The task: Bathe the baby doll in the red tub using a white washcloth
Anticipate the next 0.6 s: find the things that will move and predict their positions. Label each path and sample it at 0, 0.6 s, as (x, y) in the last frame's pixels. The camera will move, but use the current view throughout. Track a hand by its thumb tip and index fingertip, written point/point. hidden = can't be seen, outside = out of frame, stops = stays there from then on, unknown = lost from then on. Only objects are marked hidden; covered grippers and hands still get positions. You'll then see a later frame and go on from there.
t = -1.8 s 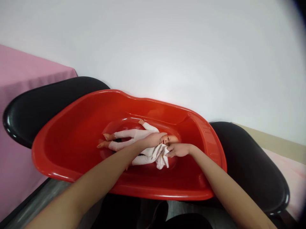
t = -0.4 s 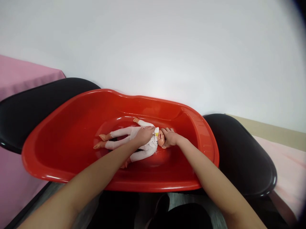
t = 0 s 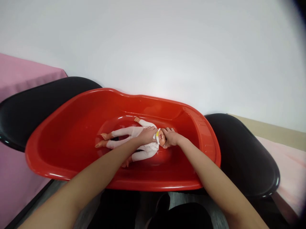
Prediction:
white washcloth: (155, 139) (150, 133)
left hand: (156, 140)/(158, 133) (149, 129)/(149, 128)

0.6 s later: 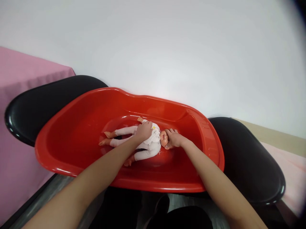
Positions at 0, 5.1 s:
white washcloth: (153, 134) (142, 136)
left hand: (153, 129)/(152, 128) (142, 126)/(143, 125)

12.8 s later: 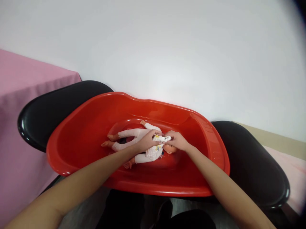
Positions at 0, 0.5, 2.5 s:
white washcloth: (159, 141) (170, 127) (149, 140)
baby doll with white body: (144, 141) (144, 140) (150, 130)
left hand: (159, 139)/(161, 133) (149, 158)/(159, 145) (146, 129)/(150, 125)
right hand: (163, 141)/(165, 140) (171, 133)/(172, 133) (151, 141)/(145, 138)

